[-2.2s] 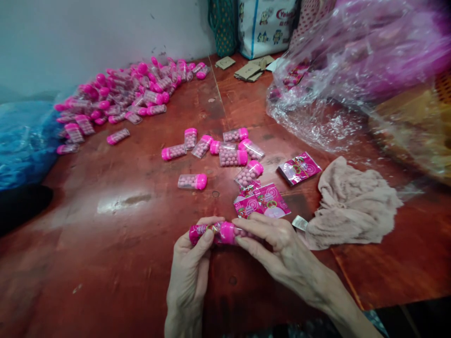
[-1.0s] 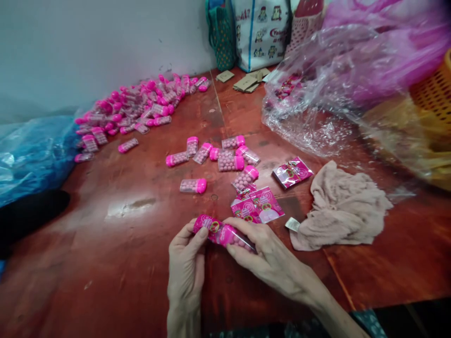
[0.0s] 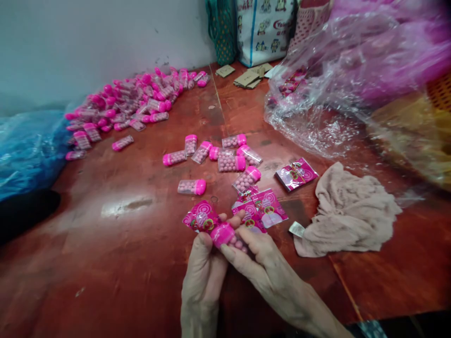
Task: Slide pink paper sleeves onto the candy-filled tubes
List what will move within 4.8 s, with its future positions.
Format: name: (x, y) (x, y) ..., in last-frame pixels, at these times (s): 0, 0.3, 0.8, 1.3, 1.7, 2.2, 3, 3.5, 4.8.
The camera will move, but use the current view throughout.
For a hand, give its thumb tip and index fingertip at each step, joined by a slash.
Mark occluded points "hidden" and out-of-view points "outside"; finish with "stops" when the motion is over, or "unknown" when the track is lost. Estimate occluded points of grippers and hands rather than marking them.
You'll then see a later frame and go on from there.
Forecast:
clear candy tube with pink cap: (232, 240) (228, 239) (232, 239) (236, 236) (259, 215) stops
pink printed sleeve: (203, 220) (204, 218) (201, 221) (197, 219) (216, 220) (225, 234) (233, 238) (228, 243) (221, 245)
left hand: (205, 229)/(221, 218) (211, 224)/(220, 213) (215, 233)/(228, 221) (204, 221)/(216, 221) (219, 225)/(234, 225) (203, 225)/(213, 216) (224, 235)/(221, 229) (222, 237)/(217, 230) (230, 238)/(232, 233)
right hand: (226, 248)/(226, 253) (226, 242)/(226, 249) (226, 249)/(223, 253) (233, 243)/(233, 245) (257, 225)/(258, 219) (252, 230)/(238, 234) (281, 215)/(265, 206) (236, 245)/(247, 261) (265, 221)/(248, 200)

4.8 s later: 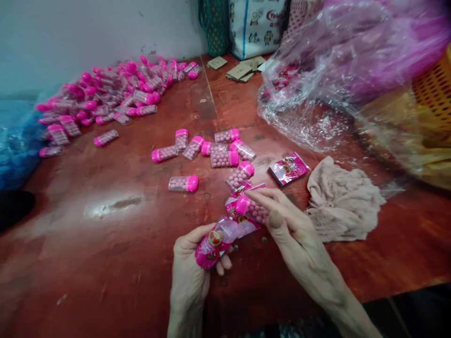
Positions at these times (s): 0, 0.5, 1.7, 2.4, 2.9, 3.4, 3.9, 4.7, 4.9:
clear candy tube with pink cap: (253, 210) (255, 210) (262, 235) (255, 234) (244, 224) (254, 234) (260, 239) (254, 262) (262, 248)
pink printed sleeve: (215, 242) (212, 241) (225, 251) (220, 250) (205, 218) (220, 210) (229, 212) (246, 218) (275, 209)
left hand: (224, 234)/(226, 230) (216, 234)/(215, 224) (227, 245)/(228, 230) (220, 242)/(220, 228) (221, 218)/(219, 211) (241, 225)/(239, 230) (254, 239)/(248, 235) (252, 250)/(258, 246) (276, 258)/(280, 252)
right hand: (259, 216)/(243, 195) (265, 217)/(267, 210) (268, 243)/(259, 224) (259, 228)/(252, 220) (248, 224)/(247, 212) (249, 247)/(242, 238) (254, 249)/(246, 247) (269, 246)/(259, 237) (279, 230)/(265, 237)

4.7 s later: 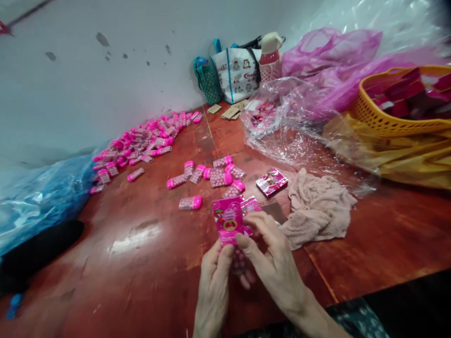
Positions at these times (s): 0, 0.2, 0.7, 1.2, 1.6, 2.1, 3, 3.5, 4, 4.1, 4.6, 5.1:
clear candy tube with pink cap: (236, 253) (242, 243) (247, 252) (243, 247) (238, 246) (244, 248) (247, 246) (246, 249) (252, 229) (250, 233) (244, 240) (245, 242)
pink printed sleeve: (228, 220) (247, 211) (251, 222) (246, 215) (243, 217) (245, 219) (257, 218) (251, 222) (250, 200) (241, 206) (239, 209) (228, 213)
left hand: (233, 243)/(241, 243) (251, 249)/(257, 246) (253, 256)/(256, 252) (245, 244)/(252, 249) (241, 243)/(249, 247) (243, 242)/(247, 256) (256, 247)/(259, 248) (252, 251)/(251, 244) (228, 239)/(229, 234) (229, 237)/(230, 234) (233, 233)/(240, 236) (231, 214)/(235, 210)
right hand: (239, 235)/(239, 233) (247, 225)/(243, 234) (232, 242)/(232, 252) (242, 230)/(243, 243) (238, 235)/(235, 239) (227, 240)/(225, 237) (244, 223)/(240, 237) (234, 231)/(228, 240) (250, 218)/(239, 231) (256, 214)/(238, 236) (246, 219)/(237, 242) (247, 219)/(239, 250)

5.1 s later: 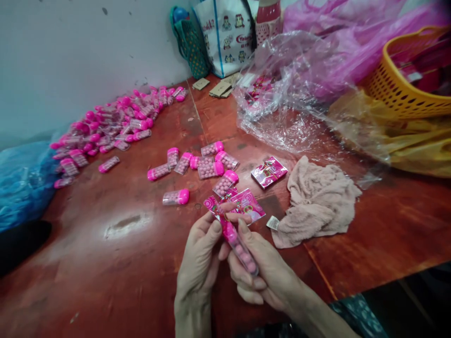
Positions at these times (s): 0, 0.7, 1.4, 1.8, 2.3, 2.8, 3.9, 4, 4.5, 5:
clear candy tube with pink cap: (240, 249) (239, 241) (235, 236) (234, 232) (236, 233) (235, 231) (237, 224) (238, 221) (237, 229) (233, 235)
pink printed sleeve: (219, 214) (219, 210) (217, 210) (221, 204) (224, 204) (224, 205) (225, 198) (226, 194) (225, 201) (221, 203)
left hand: (223, 216)/(227, 209) (230, 225)/(240, 229) (223, 223)/(224, 213) (224, 222)/(221, 217) (222, 232)/(230, 226) (222, 230)/(231, 233) (224, 226)/(229, 232) (222, 224)/(226, 227) (218, 230)/(225, 224) (219, 231)/(225, 225)
right hand: (242, 220)/(233, 259) (229, 246)/(239, 266) (235, 242)/(229, 238) (228, 243)/(231, 215) (234, 243)/(239, 216) (234, 247)/(236, 217) (236, 235)/(239, 211) (236, 230)/(233, 215) (238, 233)/(235, 245) (232, 246)/(224, 245)

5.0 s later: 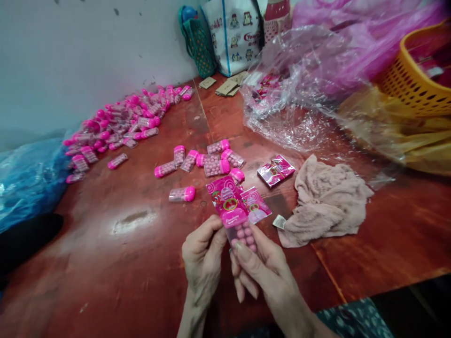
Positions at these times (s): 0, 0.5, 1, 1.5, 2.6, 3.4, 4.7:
clear candy tube with pink cap: (240, 231) (246, 243) (245, 267) (240, 252) (234, 258) (233, 252) (238, 249)
pink printed sleeve: (228, 200) (229, 209) (216, 224) (213, 215) (202, 236) (203, 239) (209, 241)
left hand: (225, 228)/(232, 222) (237, 232)/(236, 224) (233, 256)/(236, 244) (228, 247)/(226, 241) (215, 247)/(226, 232) (205, 239)/(185, 223) (214, 236)/(211, 236)
right hand: (239, 242)/(231, 241) (245, 256)/(246, 217) (241, 276)/(258, 234) (241, 273)/(240, 240) (229, 269)/(221, 278) (229, 263)/(234, 273) (236, 259)/(230, 264)

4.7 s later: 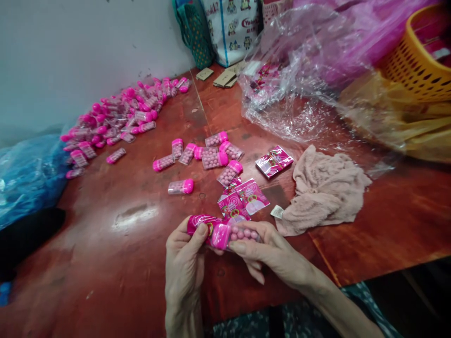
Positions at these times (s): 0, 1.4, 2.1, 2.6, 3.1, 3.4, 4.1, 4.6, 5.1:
clear candy tube with pink cap: (235, 237) (232, 239) (230, 242) (230, 240) (225, 247) (223, 250) (223, 263) (229, 257) (225, 258)
pink printed sleeve: (207, 230) (209, 229) (205, 231) (205, 231) (198, 238) (194, 242) (201, 247) (203, 236) (205, 233)
left hand: (212, 225)/(209, 225) (214, 225)/(211, 232) (210, 224)/(206, 223) (209, 222)/(207, 222) (205, 224)/(201, 236) (199, 226)/(197, 235) (191, 231)/(187, 234) (213, 247)/(222, 246) (214, 247)/(222, 241)
right hand: (233, 246)/(227, 251) (225, 240)/(222, 248) (222, 247)/(219, 236) (226, 239)/(219, 230) (222, 244)/(220, 244) (219, 249)/(215, 247) (225, 254)/(220, 261) (227, 263)/(223, 272) (237, 258)/(233, 261)

